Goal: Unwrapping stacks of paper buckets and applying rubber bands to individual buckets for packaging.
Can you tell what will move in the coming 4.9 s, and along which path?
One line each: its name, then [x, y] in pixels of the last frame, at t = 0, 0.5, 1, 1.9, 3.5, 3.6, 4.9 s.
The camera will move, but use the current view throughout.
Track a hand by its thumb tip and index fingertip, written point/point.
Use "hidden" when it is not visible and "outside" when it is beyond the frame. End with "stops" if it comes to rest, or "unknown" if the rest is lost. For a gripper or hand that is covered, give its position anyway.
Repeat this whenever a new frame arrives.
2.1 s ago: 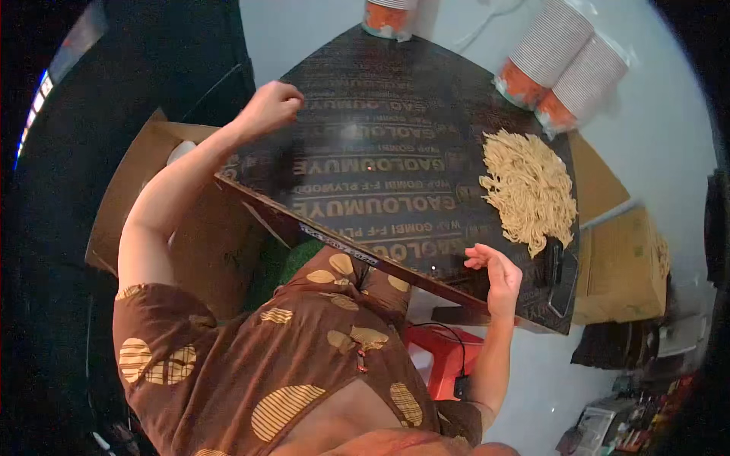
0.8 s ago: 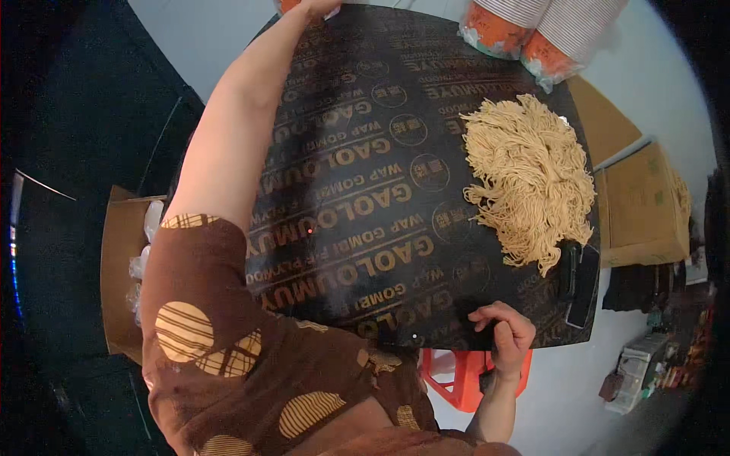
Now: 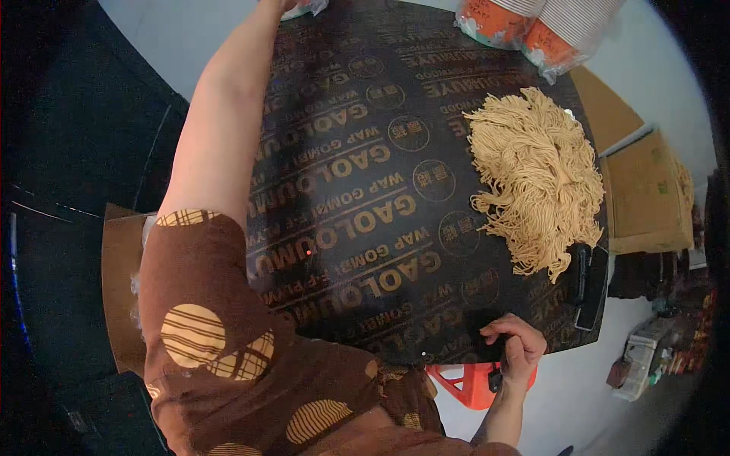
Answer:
stack of orange paper buckets: [301, 6] [282, 13] [212, 41] [99, 274] [427, 82] [427, 82] [343, 93]
clear plastic sleeve bag: [303, 7] [286, 17] [214, 51] hidden [413, 183] [417, 183] [324, 216]
left hand: outside [257, 10]/[270, 8] [260, 115]/[279, 109] unknown
right hand: [512, 335]/[493, 328] [503, 337]/[488, 325] [502, 321]/[486, 314] [506, 301]/[489, 296] [401, 286]/[394, 280] [402, 279]/[391, 274] [387, 318]/[377, 322]

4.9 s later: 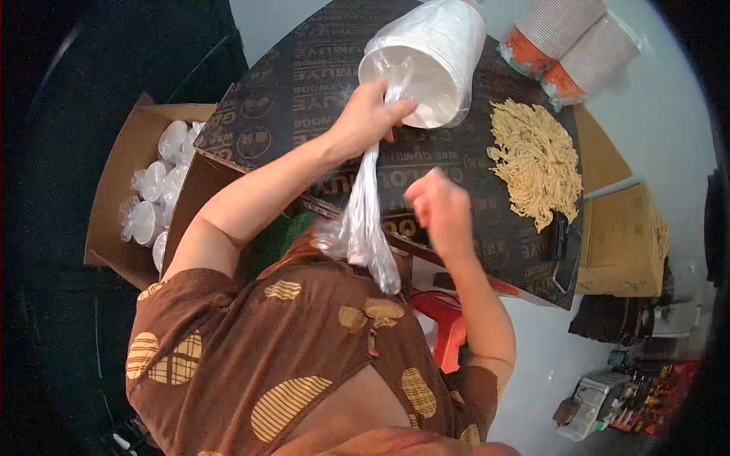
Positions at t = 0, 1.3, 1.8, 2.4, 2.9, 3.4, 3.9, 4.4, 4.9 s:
stack of orange paper buckets: [428, 63] [425, 50] [425, 50] [425, 50] [425, 50] [425, 50] [425, 50] [435, 54] [441, 42]
clear plastic sleeve bag: [390, 125] [406, 134] [371, 154] [357, 160] [356, 154] [332, 157] [331, 143] [363, 145] [373, 148]
left hand: [409, 101]/[399, 105] [370, 170]/[368, 178] [329, 125]/[340, 125] [239, 159]/[242, 157] [261, 161]/[265, 135] [191, 179]/[194, 172] [322, 7]/[318, 40] [427, 18]/[438, 45] [409, 30]/[421, 30]
right hand: [423, 184]/[408, 199] [394, 177]/[382, 183] [398, 193]/[395, 200] [418, 236]/[408, 234] [417, 198]/[410, 190] [406, 237]/[400, 240] [453, 144]/[455, 132] [474, 85]/[450, 83] [446, 103]/[479, 71]

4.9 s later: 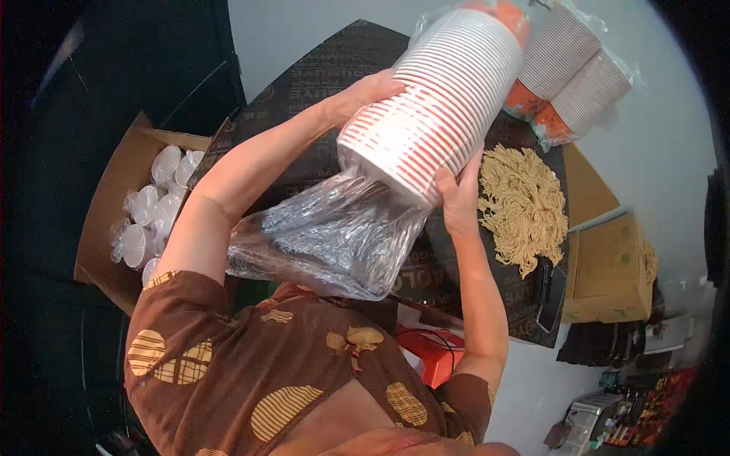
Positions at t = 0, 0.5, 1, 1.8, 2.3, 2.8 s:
stack of orange paper buckets: [439, 105] [442, 100] [481, 99] [469, 122] [456, 130] [456, 130]
clear plastic sleeve bag: [365, 205] [361, 205] [384, 203] [409, 206] stops
left hand: [408, 86]/[419, 83] [392, 124]/[407, 39] [441, 110]/[441, 9] unknown
right hand: [439, 167]/[473, 128] [459, 174]/[494, 124] [511, 159]/[527, 106] [506, 133]/[570, 87] [459, 220]/[506, 167] [426, 239]/[473, 191]

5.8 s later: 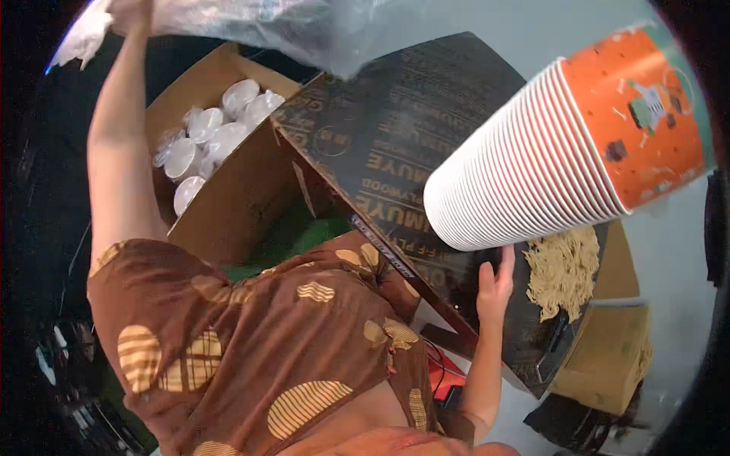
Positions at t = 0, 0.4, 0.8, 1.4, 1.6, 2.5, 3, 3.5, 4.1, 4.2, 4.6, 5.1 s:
stack of orange paper buckets: [553, 154] [553, 154] [553, 154] [569, 161] [568, 164] [538, 146] [546, 144] [552, 162] stops
clear plastic sleeve bag: [268, 23] [260, 87] [219, 128] stops
single orange paper bucket: hidden hidden hidden hidden hidden [508, 178] [522, 167] [515, 176] [522, 161] [510, 163] [486, 169] [481, 185]
left hand: [128, 17]/[100, 22] [165, 95]/[147, 91] [182, 88]/[174, 83] [466, 191]/[491, 126] [504, 151]/[503, 129] [500, 118]/[492, 114] [501, 135]/[494, 126] [492, 146]/[498, 125] [497, 132]/[497, 134] [487, 128]/[488, 128] [447, 122]/[453, 122] [423, 125]/[435, 113]
right hand: [484, 262]/[504, 234] [486, 263]/[504, 240] [474, 262]/[508, 239] [462, 240]/[526, 214] [494, 223]/[538, 207] [544, 198]/[556, 200] [541, 195]/[549, 203] [535, 210]/[548, 198] [544, 189]/[553, 181] [533, 195]/[532, 194] [544, 261]/[538, 255] [531, 273]/[533, 271]

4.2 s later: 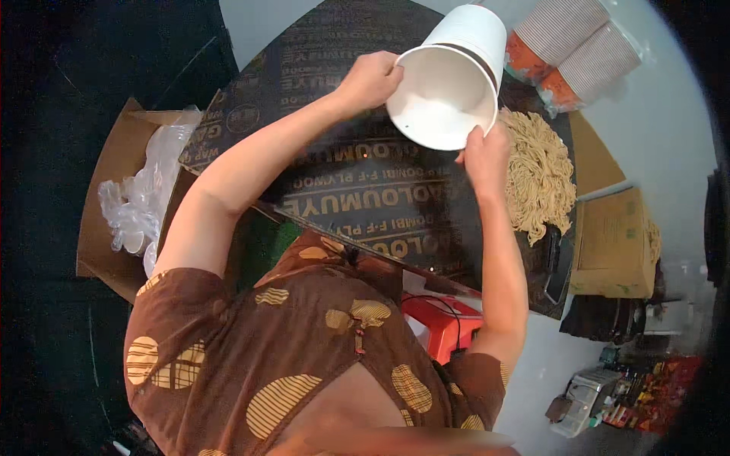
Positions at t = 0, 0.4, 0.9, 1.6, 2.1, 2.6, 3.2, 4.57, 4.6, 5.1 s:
single orange paper bucket: [443, 97] [409, 115] [407, 135] [412, 134] [412, 136] [410, 138] [413, 139] [405, 128] [404, 127] [406, 134]
beige string: hidden hidden hidden hidden hidden hidden [470, 194] [446, 194] [441, 199] [445, 246]
left hand: [405, 68]/[407, 68] [349, 80]/[360, 77] [314, 97]/[323, 79] [393, 169]/[403, 149] [382, 166]/[396, 153] [384, 166]/[392, 154] [405, 125]/[406, 121] [431, 148]/[424, 149] [430, 144]/[424, 146] [443, 154]/[436, 163]
right hand: [480, 122]/[479, 121] [514, 189]/[506, 185] [505, 204]/[507, 201] [482, 183]/[483, 180] [493, 189]/[493, 184] [449, 218]/[447, 212] [443, 186]/[461, 183] [438, 210]/[446, 201] [432, 215]/[439, 208] [465, 212]/[460, 205]

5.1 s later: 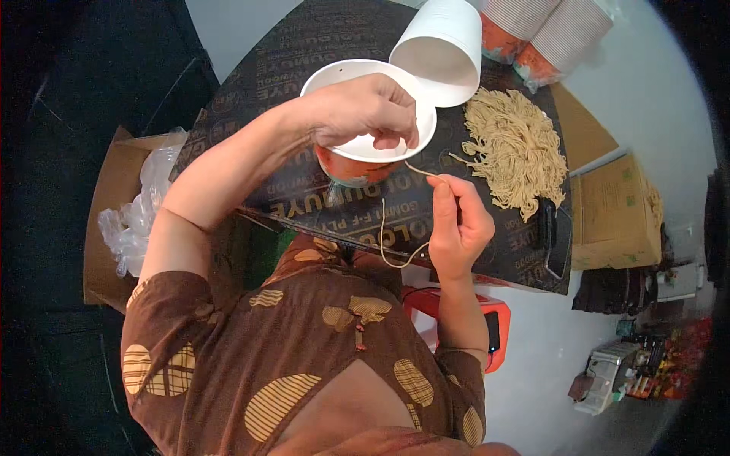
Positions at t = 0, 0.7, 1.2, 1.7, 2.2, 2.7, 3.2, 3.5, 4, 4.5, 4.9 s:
single orange paper bucket: [367, 119] [388, 132] [387, 129] stops
beige string: [424, 222] [435, 227] [448, 203] [441, 176] [438, 175] [433, 160] [434, 169] [432, 170] [433, 159] [435, 159] [439, 176]
left hand: [408, 132]/[403, 143] [428, 160]/[425, 163] [432, 162]/[427, 162] [428, 157]/[425, 156] [423, 163]/[423, 157] [422, 156]/[420, 146] [423, 154]/[420, 146] [421, 156]/[421, 149] [425, 147]/[425, 139] [425, 152]/[432, 144] [428, 163]/[433, 158]
right hand: [440, 186]/[434, 180] [459, 162]/[443, 163] [461, 158]/[463, 140] [436, 169]/[441, 164] [442, 160]/[441, 149] [431, 154]/[426, 153] [444, 165]/[430, 155] [447, 165]/[439, 138] [441, 153]/[434, 135] [439, 149]/[425, 145] [447, 167]/[437, 169]

